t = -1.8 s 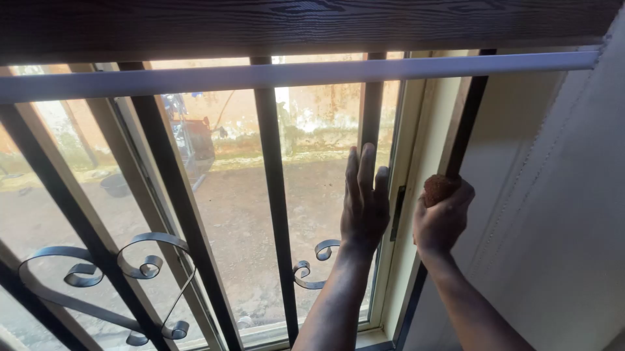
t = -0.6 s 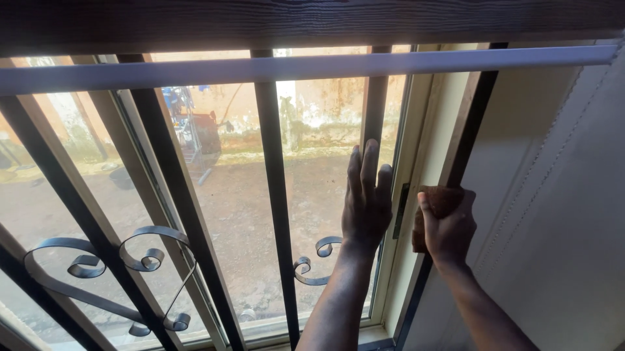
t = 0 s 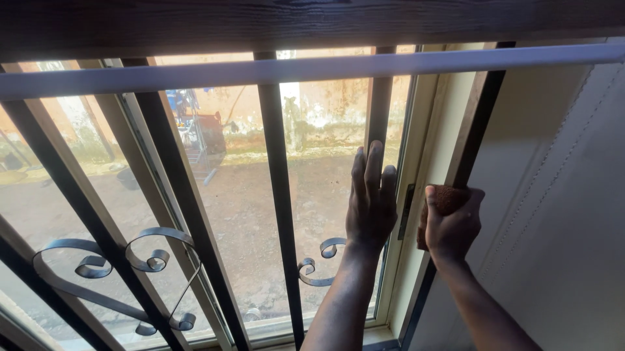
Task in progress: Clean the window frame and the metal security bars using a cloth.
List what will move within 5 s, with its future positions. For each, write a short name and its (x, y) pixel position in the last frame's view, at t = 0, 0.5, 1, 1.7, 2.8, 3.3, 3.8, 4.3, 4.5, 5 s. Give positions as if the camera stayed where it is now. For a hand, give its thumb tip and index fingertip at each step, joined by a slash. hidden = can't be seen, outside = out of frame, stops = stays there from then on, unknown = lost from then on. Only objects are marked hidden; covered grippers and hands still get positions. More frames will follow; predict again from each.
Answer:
brown cleaning cloth: (444, 203) (465, 146) (457, 171) (454, 192) (496, 128) (479, 169) (475, 202) (474, 229) (468, 252) (438, 299)
left hand: (381, 177)/(390, 157) (386, 178)/(391, 168) (379, 179)/(381, 157) (374, 200)/(377, 153) (422, 204)/(433, 167) (401, 233)/(394, 233) (412, 253)/(404, 251) (442, 282)/(442, 246) (441, 300)/(437, 265) (433, 311)/(429, 269)
right hand: (426, 189)/(463, 191) (448, 143)/(488, 135) (438, 164)/(479, 159) (441, 179)/(473, 168) (489, 117)/(540, 107) (455, 158)/(507, 150) (451, 193)/(499, 183) (448, 223)/(490, 213) (449, 246)/(483, 237) (429, 295)/(440, 290)

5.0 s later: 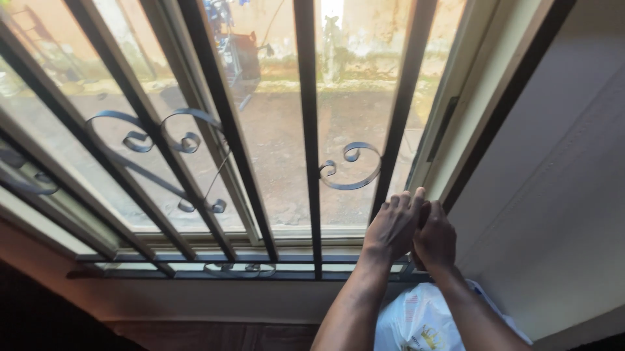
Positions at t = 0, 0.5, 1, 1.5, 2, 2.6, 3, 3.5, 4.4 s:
brown cleaning cloth: (422, 216) (322, 235) (277, 235) (280, 198) (273, 201) (225, 222) (234, 217) (214, 215) (118, 216)
left hand: (413, 225)/(416, 186) (306, 222)/(309, 192) (256, 219)/(259, 196) (249, 208)/(250, 179) (243, 213)/(246, 177) (192, 240)/(188, 191) (194, 230)/(195, 186) (180, 229)/(183, 178) (89, 199)/(101, 191)
right hand: (414, 212)/(426, 210) (310, 221)/(319, 218) (264, 216)/(273, 214) (267, 181)/(284, 176) (261, 184)/(283, 180) (210, 206)/(233, 200) (221, 199)/(243, 194) (199, 197)/(217, 191) (125, 191)/(160, 192)

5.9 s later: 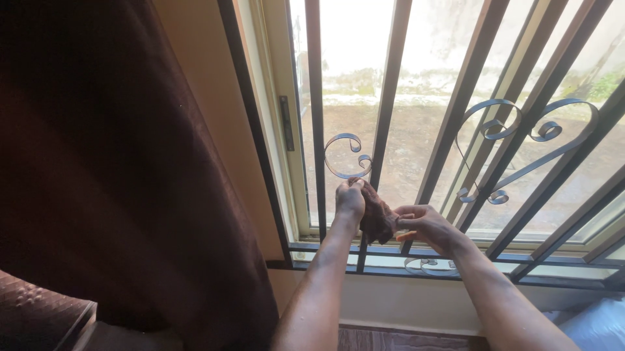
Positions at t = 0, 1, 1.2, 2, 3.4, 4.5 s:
brown cleaning cloth: (377, 215) (399, 214) (405, 228) (425, 243) (405, 255) (388, 252)
left hand: (359, 179)/(363, 180) (383, 212)/(375, 185) (393, 210)/(387, 183) (409, 239)/(405, 216) (406, 237)/(405, 222) (372, 191)/(376, 202)
right hand: (395, 223)/(387, 221) (415, 180)/(411, 184) (410, 181)/(406, 183) (431, 193)/(431, 199) (416, 209)/(410, 211) (390, 195)/(392, 207)

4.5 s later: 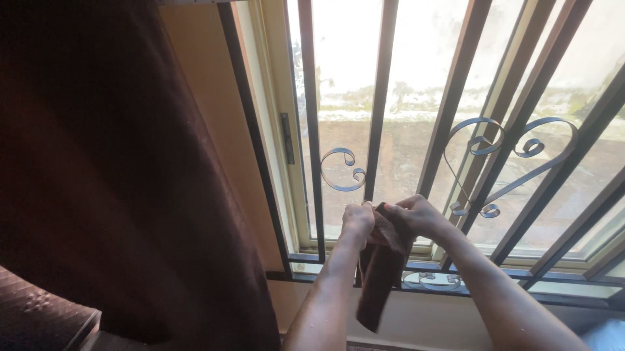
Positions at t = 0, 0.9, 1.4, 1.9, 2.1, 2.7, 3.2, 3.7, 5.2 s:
brown cleaning cloth: (384, 261) (373, 247) (391, 253) (374, 249) (376, 244) (395, 230) (396, 237) (399, 232) (469, 81)
left hand: (369, 201)/(373, 212) (366, 202)/(366, 209) (384, 229)/(373, 224) (375, 200)/(370, 209) (369, 194)/(370, 208) (386, 243)/(389, 229) (388, 228)/(394, 216) (394, 220)/(381, 208) (393, 140)/(363, 104)
right hand: (386, 206)/(388, 217) (381, 221)/(375, 222) (405, 211)/(402, 212) (382, 212)/(376, 211) (385, 217)/(378, 209) (414, 194)/(409, 194) (397, 227)/(386, 209) (399, 216)/(397, 204) (441, 83)/(493, 57)

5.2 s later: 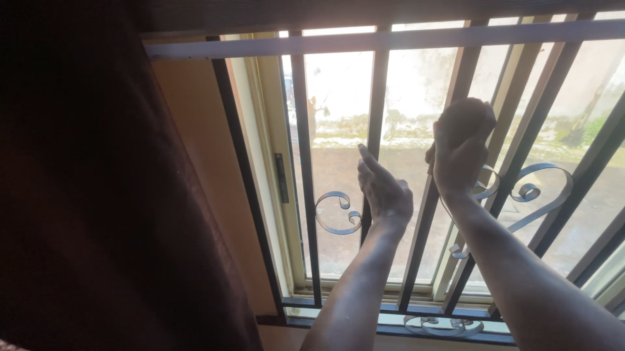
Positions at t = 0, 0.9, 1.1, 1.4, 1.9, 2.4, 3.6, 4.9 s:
brown cleaning cloth: (464, 122) (454, 128) (455, 131) (452, 133) (451, 118) (453, 111) (452, 110) (446, 122)
left hand: (393, 177)/(361, 142) (381, 151)/(381, 167) (381, 152)/(379, 170) (380, 151)/(381, 167) (381, 155)/(380, 169) (383, 158)/(380, 173) (382, 158)/(380, 171) (381, 165)/(381, 177)
right hand: (437, 123)/(485, 100) (435, 137)/(459, 127) (427, 142)/(439, 132) (434, 140)/(451, 133) (426, 120)/(464, 112) (430, 118)/(465, 109) (430, 115)/(451, 113) (425, 120)/(441, 117)

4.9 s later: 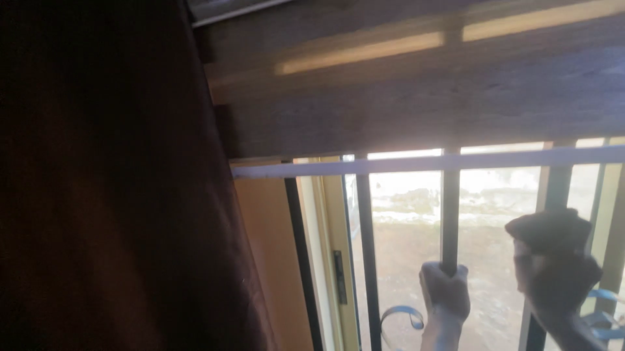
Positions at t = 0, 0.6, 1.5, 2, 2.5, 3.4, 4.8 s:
brown cleaning cloth: (549, 231) (550, 236) (549, 251) (446, 278) (445, 287) (447, 283) (444, 289)
left hand: (458, 267)/(459, 282) (460, 257)/(458, 272) (426, 328)/(416, 305) (414, 314)/(417, 295) (412, 312)/(418, 297) (431, 319)/(421, 288) (424, 325)/(415, 291)
right hand: (517, 224)/(540, 223) (528, 236)/(537, 231) (524, 256)/(531, 247) (429, 273)/(437, 271) (427, 284)/(439, 281) (428, 290)/(439, 283) (427, 284)/(443, 281)

